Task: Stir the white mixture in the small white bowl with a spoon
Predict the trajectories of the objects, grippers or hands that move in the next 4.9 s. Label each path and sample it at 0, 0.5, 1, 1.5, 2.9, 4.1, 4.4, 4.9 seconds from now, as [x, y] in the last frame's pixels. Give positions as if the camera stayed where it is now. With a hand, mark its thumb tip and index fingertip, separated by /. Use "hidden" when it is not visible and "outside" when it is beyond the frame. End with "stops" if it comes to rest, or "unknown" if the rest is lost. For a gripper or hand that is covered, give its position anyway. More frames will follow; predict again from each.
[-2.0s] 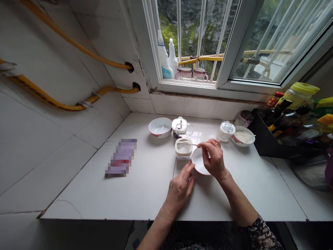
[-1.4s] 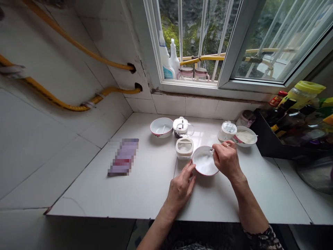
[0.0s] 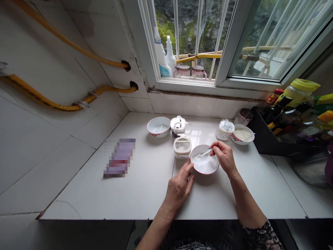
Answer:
small white plastic spoon: [204, 154] [200, 142] [201, 147] [204, 154] [204, 150] [205, 153] stops
right hand: [213, 147]/[211, 149] [212, 139]/[209, 139] [212, 145]/[207, 146] [209, 150]/[206, 153] [216, 146]/[211, 147] [214, 148]/[210, 150] stops

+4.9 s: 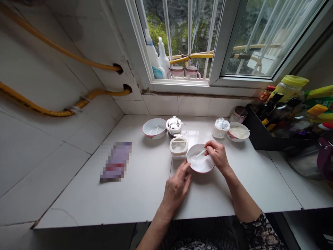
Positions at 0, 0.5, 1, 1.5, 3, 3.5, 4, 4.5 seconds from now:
small white plastic spoon: [200, 153] [199, 145] [196, 146] [198, 153] [200, 149] [201, 154] [202, 153] [186, 145]
right hand: [208, 148]/[204, 149] [209, 139]/[207, 140] [207, 145]/[201, 145] [204, 148]/[200, 151] [209, 144]/[204, 146] [206, 150]/[203, 153] [211, 146]/[208, 147] [195, 148]/[188, 149]

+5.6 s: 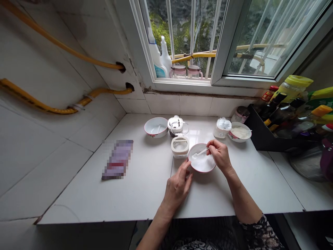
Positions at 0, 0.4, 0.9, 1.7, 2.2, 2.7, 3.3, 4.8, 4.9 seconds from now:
small white plastic spoon: [202, 151] [203, 150] [187, 142] [202, 154] [204, 153] [202, 155] [204, 149] [202, 152] [202, 152]
right hand: [210, 147]/[207, 149] [213, 145]/[210, 145] [199, 143]/[194, 144] [206, 150]/[203, 154] [211, 147]/[209, 150] [208, 149]/[205, 152] [213, 144]/[211, 144] [209, 147]/[206, 149] [211, 146]/[208, 148]

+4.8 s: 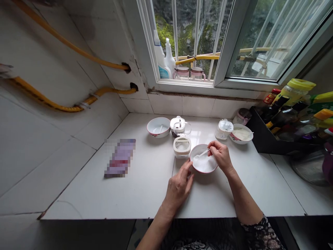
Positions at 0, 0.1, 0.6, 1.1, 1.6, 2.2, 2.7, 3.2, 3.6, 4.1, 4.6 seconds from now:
small white plastic spoon: [203, 153] [204, 153] [204, 152] [204, 148] [190, 143] [202, 151] [199, 152] [202, 152] [203, 152] [203, 153] [204, 156]
right hand: [211, 148]/[208, 149] [212, 147]/[210, 148] [213, 147]/[210, 148] [213, 143]/[212, 143] [202, 146]/[197, 147] [209, 146]/[206, 148] [204, 148]/[202, 150] [209, 149]/[203, 150] [208, 149]/[203, 152] [209, 150]/[204, 152] [210, 150]/[207, 151]

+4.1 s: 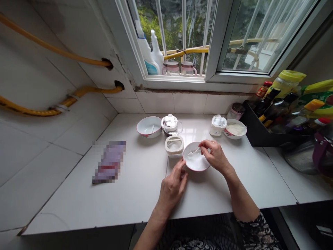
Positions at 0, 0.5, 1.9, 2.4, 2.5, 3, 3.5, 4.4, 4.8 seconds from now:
small white plastic spoon: [196, 151] [197, 154] [199, 149] [196, 153] [197, 153] [199, 150] [188, 139] [196, 153] [197, 152]
right hand: [203, 147]/[198, 149] [203, 148]/[200, 149] [206, 142]/[204, 144] [202, 150]/[198, 153] [203, 148]/[200, 150] [207, 143]/[205, 145] [198, 139]/[195, 139] [202, 148]/[199, 152] [205, 145]/[203, 147]

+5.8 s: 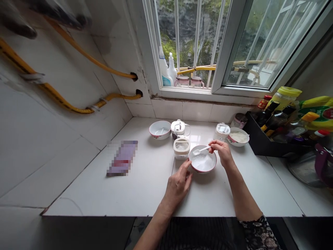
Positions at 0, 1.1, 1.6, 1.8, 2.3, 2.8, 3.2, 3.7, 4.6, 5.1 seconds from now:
small white plastic spoon: [203, 149] [204, 158] [206, 154] [206, 156] [204, 158] [204, 150] [188, 143] [204, 152] [206, 152] [193, 141]
right hand: [210, 144]/[209, 146] [209, 150]/[206, 155] [214, 147]/[211, 148] [212, 149]/[209, 150] [210, 150]/[208, 152] [212, 145]/[210, 146] [196, 143]/[192, 145] [212, 146]/[208, 149] [213, 147]/[211, 148] [202, 137]/[199, 138]

